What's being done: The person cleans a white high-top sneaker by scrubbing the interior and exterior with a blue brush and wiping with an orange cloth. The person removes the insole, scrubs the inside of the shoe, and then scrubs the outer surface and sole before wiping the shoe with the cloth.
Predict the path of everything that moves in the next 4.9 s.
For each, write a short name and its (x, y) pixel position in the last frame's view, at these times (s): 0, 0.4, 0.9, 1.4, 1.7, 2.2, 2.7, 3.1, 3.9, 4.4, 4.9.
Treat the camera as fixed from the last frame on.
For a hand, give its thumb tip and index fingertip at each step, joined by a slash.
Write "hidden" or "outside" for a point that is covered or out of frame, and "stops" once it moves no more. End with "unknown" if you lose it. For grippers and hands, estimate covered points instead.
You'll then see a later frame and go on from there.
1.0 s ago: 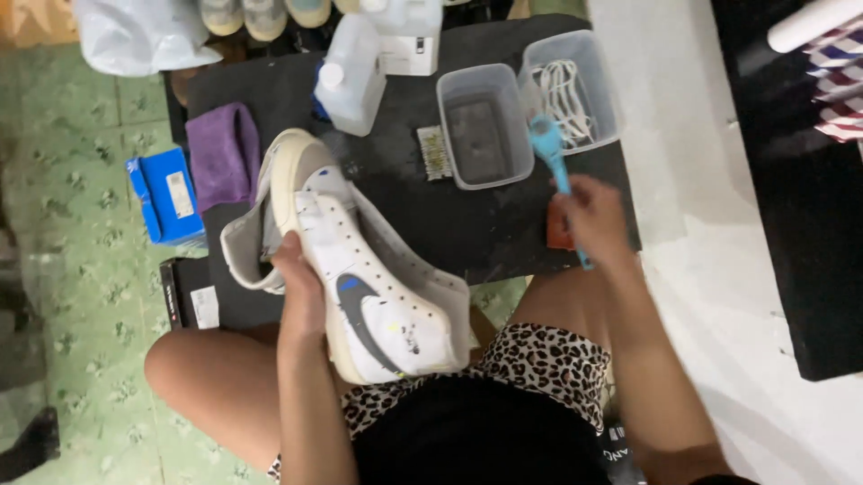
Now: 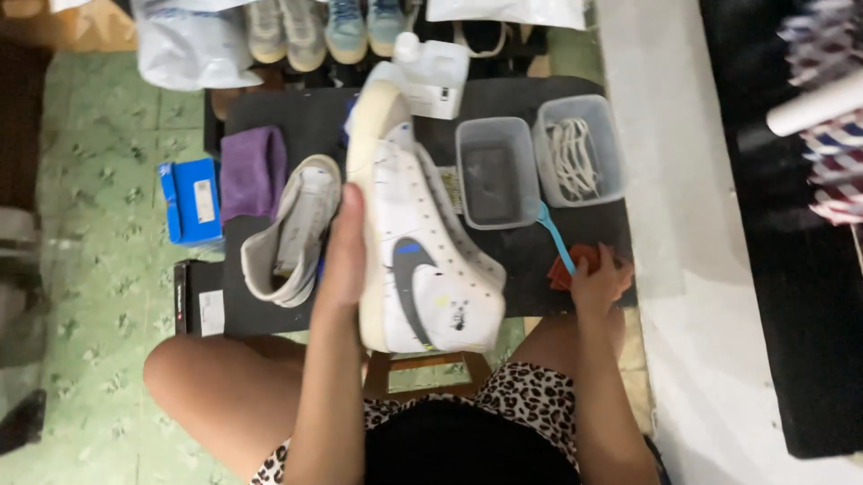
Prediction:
white high-top sneaker with grey swoosh and paint splatters: (415, 236) (405, 254) (417, 282) (409, 264) (452, 302) (459, 307) (441, 270) (377, 256) (418, 287) (416, 276) (422, 275)
light blue long-handled brush: (553, 232) (553, 232) (553, 232) (553, 232) (553, 232) (553, 232) (553, 232) (561, 233) (446, 263) (456, 309) (482, 204)
orange cloth: (588, 268) (655, 265) (378, 186) (381, 308) (397, 210) (449, 213) (610, 244) (588, 236) stops
left hand: (359, 169)/(391, 177) (342, 205)/(395, 193) (356, 215)/(416, 225) (360, 232)/(373, 272) (461, 318)/(466, 245) (465, 302)/(473, 260) (435, 294)/(434, 214) (364, 273)/(364, 208) (376, 255)/(419, 232) (377, 246)/(414, 215) (385, 221)/(426, 216)
right hand: (585, 261)/(602, 245) (677, 273)/(672, 254) (412, 204)/(366, 169) (394, 320)/(369, 304) (438, 183)/(372, 179) (438, 281)/(410, 261) (620, 246)/(603, 229) (571, 267)/(578, 246) (527, 276)/(526, 257) (534, 302)/(524, 291) (462, 287)/(494, 267)

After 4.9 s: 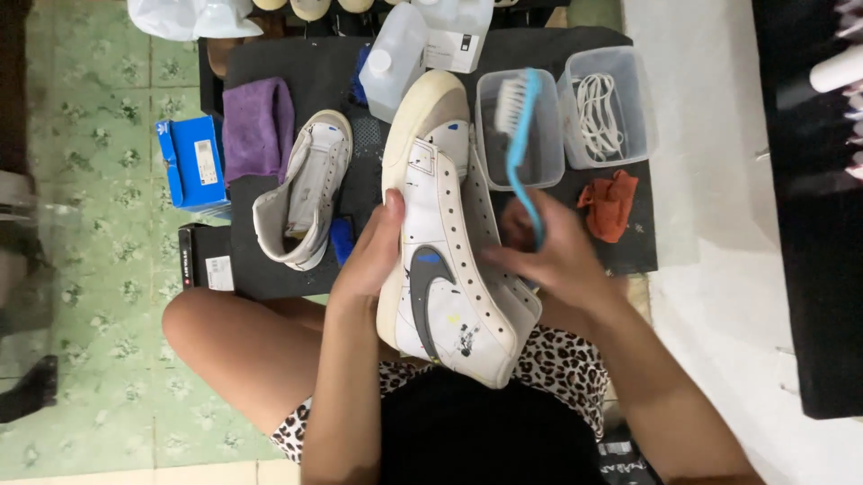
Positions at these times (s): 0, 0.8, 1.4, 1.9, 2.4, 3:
white high-top sneaker with grey swoosh and paint splatters: (445, 240) (461, 203) (451, 240) (453, 245) (450, 259) (424, 264)
light blue long-handled brush: (515, 159) (521, 156) (493, 199) (494, 193) (490, 203) (505, 244)
left hand: (408, 180)/(446, 179) (467, 273)/(466, 263) (413, 90)/(393, 102) (471, 192)/(407, 118) (475, 198)/(401, 139) (431, 191)/(398, 136)
right hand: (483, 253)/(516, 232) (483, 217)/(513, 215) (478, 259)/(510, 249) (478, 259)/(506, 253) (478, 253)/(511, 264) (548, 234)/(552, 251)

